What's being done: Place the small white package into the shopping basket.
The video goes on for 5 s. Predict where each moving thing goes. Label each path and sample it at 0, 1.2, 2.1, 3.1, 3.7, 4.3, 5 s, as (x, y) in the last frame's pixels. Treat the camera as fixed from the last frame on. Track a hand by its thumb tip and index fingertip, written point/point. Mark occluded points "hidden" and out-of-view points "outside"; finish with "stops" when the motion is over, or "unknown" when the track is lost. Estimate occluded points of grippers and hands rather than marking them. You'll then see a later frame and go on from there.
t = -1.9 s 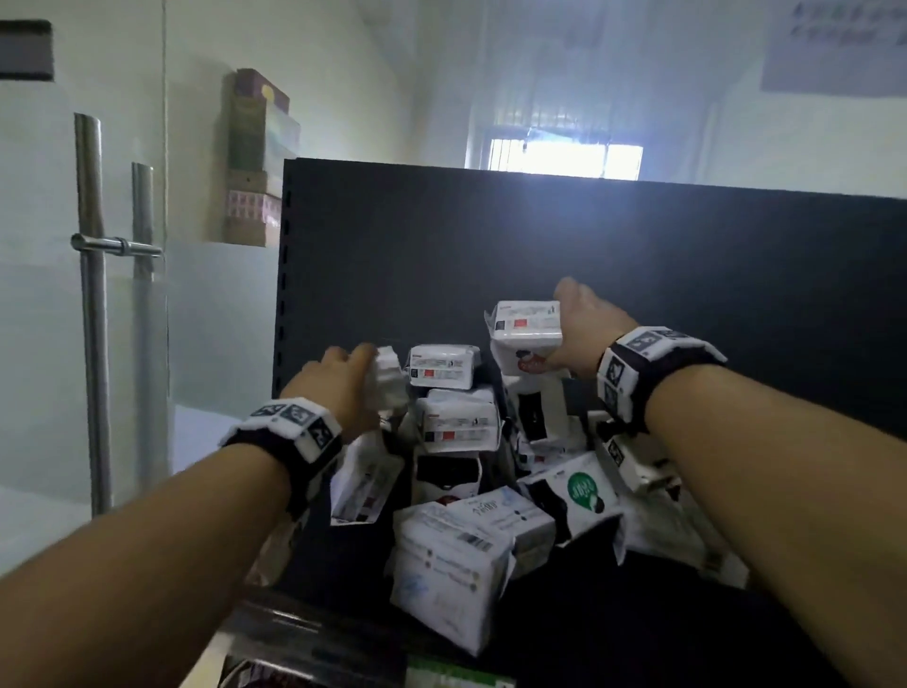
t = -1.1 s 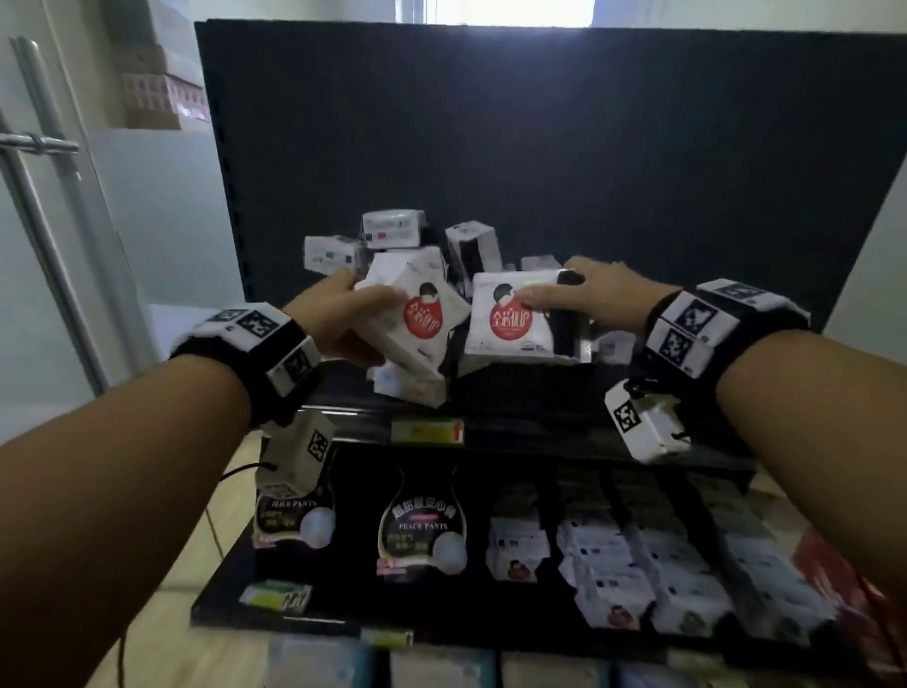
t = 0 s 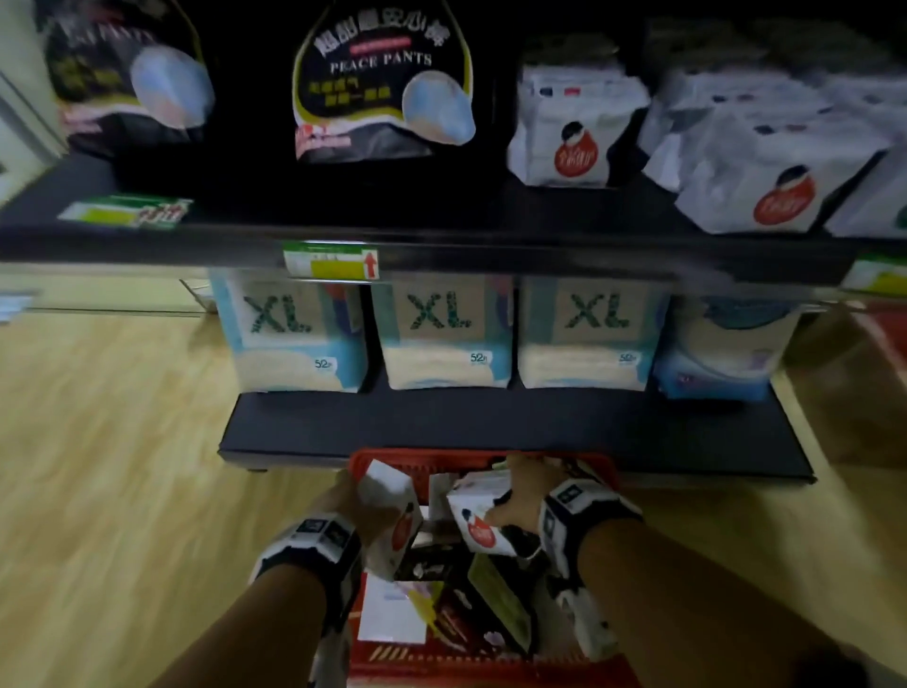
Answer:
small white package with green logo: hidden hidden hidden hidden hidden (163, 298) (364, 547)
small white package with green logo: hidden hidden hidden hidden hidden (792, 165) (432, 511)

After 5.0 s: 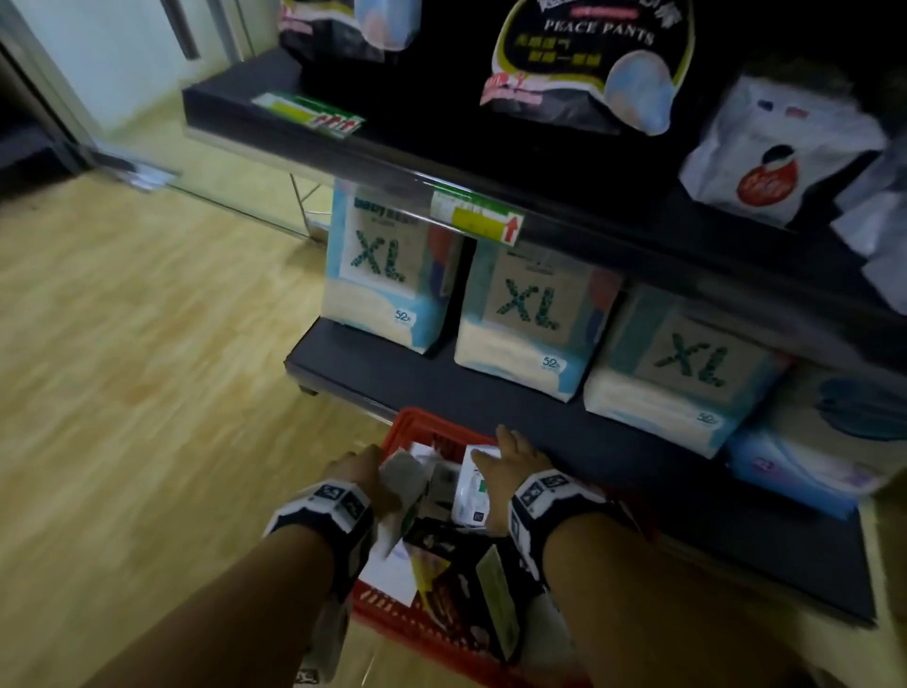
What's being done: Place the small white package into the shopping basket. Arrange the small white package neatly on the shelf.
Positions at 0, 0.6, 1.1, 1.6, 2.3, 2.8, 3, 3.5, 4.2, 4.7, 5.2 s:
left hand: (398, 494)/(378, 452) (427, 134)/(441, 128) unknown
right hand: (490, 503)/(477, 444) (662, 214)/(675, 241) unknown

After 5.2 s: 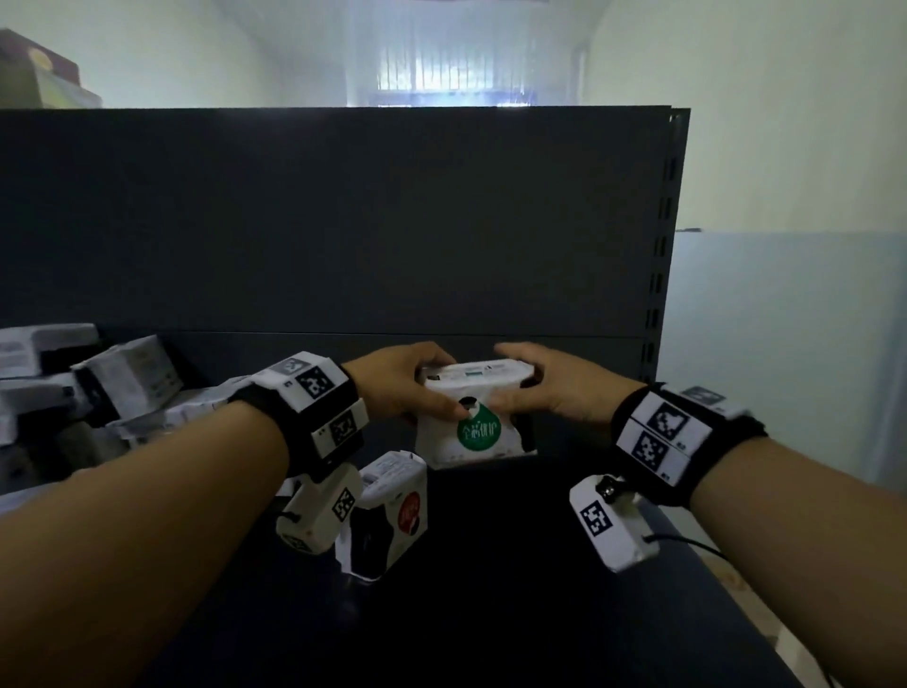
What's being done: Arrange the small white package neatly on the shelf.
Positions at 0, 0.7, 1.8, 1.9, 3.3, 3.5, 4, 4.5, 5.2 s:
small white package with green logo: (476, 414) (530, 464) (595, 464) (590, 460) (573, 438) stops
small white package with red logo: (385, 514) (382, 513) (384, 513) (384, 514) (376, 446) (384, 458) (383, 446) (373, 430) (373, 430)
small white package with red logo: (234, 411) (234, 411) (234, 411) (234, 411) (234, 411) (234, 411) (246, 409) (366, 363) (433, 414)
left hand: (464, 412)/(461, 373) (386, 510)/(380, 456) (373, 509)/(365, 479) (373, 511)/(366, 479) (303, 463)/(295, 443) (256, 432)/(249, 419) (253, 419)/(221, 396) (324, 388)/(352, 330) (253, 436)/(248, 415)
right hand: (485, 401)/(494, 348) (537, 465)/(545, 444) (629, 469)/(643, 437) (621, 474)/(638, 435) (405, 464)/(420, 418) (410, 466)/(422, 417) (420, 464)/(421, 422) (435, 328)/(410, 381) (453, 401)/(452, 394)

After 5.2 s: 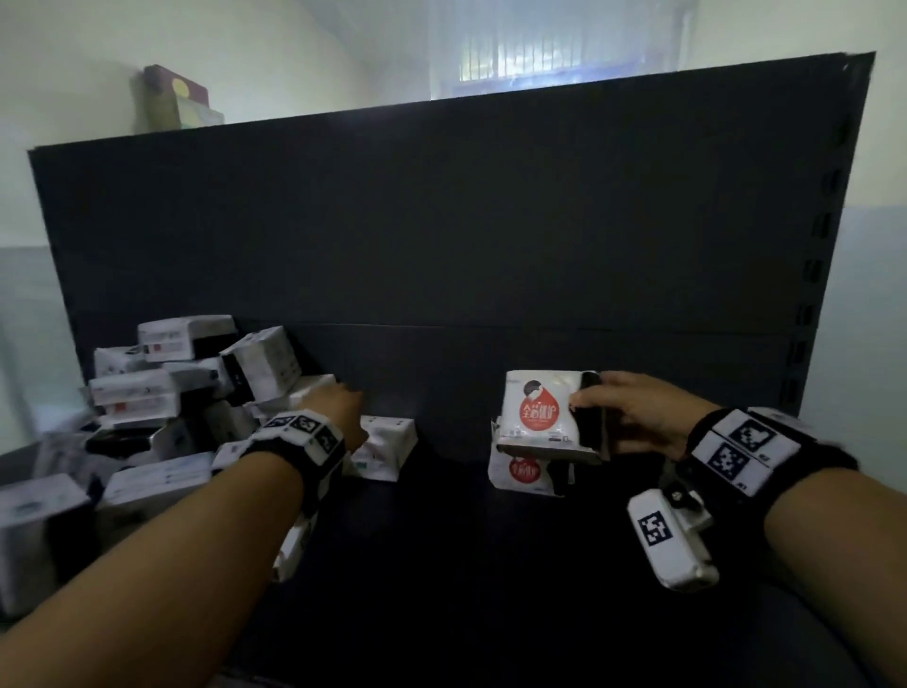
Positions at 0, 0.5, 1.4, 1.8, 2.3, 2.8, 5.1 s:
small white package with green logo: (714, 451) (714, 451) (714, 451) (714, 451) (714, 451) (754, 474) hidden
small white package with red logo: (550, 414) (548, 493) (521, 479) (523, 467) stops
small white package with green logo: (383, 447) (399, 442) (432, 454) (441, 413) (562, 434) (672, 463) (607, 453)
small white package with green logo: (252, 462) (252, 462) (252, 462) hidden hidden hidden (272, 479)
left hand: (365, 423)/(360, 403) (415, 469)/(396, 437) (447, 411)/(436, 408) (437, 396)/(416, 357) (579, 390)/(558, 279) (672, 481)/(648, 408) unknown
right hand: (567, 400)/(564, 393) (567, 495)/(563, 451) (546, 492)/(553, 432) (545, 438)/(563, 409) (588, 410)/(587, 339) (774, 475)/(757, 437) (242, 478)/(252, 436)

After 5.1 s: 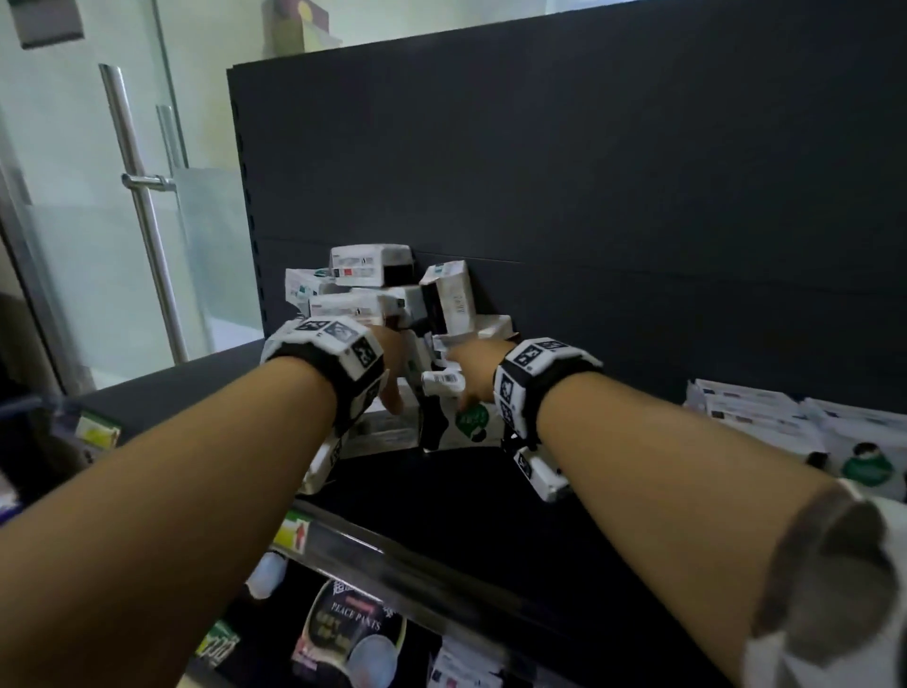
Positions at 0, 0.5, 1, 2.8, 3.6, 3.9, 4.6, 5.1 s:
small white package with red logo: (761, 424) (761, 424) (761, 424) (761, 424) (764, 459) (762, 460) (754, 434) (754, 434)
small white package with green logo: (465, 411) (497, 427) (729, 422) outside stops
small white package with green logo: hidden hidden (596, 453) outside outside (887, 478) (897, 465) (897, 465)
right hand: (452, 407)/(451, 368) (479, 437)/(485, 381) (745, 406)/(740, 350) outside outside/(906, 424) (888, 489)/(891, 432) (680, 356)/(716, 361) (505, 338)/(521, 345)

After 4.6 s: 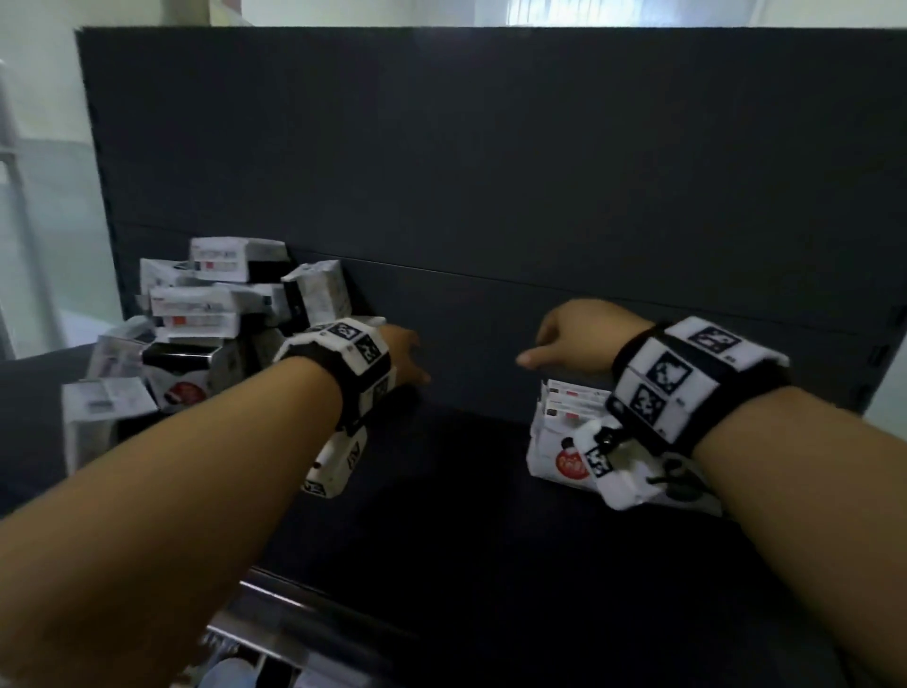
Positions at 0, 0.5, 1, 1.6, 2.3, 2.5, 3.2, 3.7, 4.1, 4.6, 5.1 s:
small white package with green logo: (317, 292) (330, 290) (332, 291) (319, 306) (479, 439) (493, 467) (465, 511) (472, 507) (453, 437) (535, 371) (781, 374)
small white package with red logo: (349, 343) (349, 343) (353, 345) (399, 350) (611, 477) (616, 521) (613, 535) (602, 532) (582, 485) (572, 475) (572, 475)
left hand: (424, 373)/(413, 345) (344, 282)/(322, 256) (338, 296)/(320, 273) (313, 294)/(299, 239) (465, 463)/(485, 387) (463, 515)/(492, 429) (450, 497)/(458, 446) (452, 539)/(456, 460) (436, 453)/(450, 380) (522, 397)/(508, 331) (760, 424)/(715, 369)
right hand: (509, 358)/(545, 363) (373, 339)/(392, 348) (357, 319)/(371, 337) (400, 339)/(422, 341) (664, 501)/(631, 435) (681, 579)/(656, 495) (628, 543)/(642, 543) (613, 575)/(621, 481) (608, 502)/(609, 453) (592, 463)/(591, 415) (844, 397)/(824, 355)

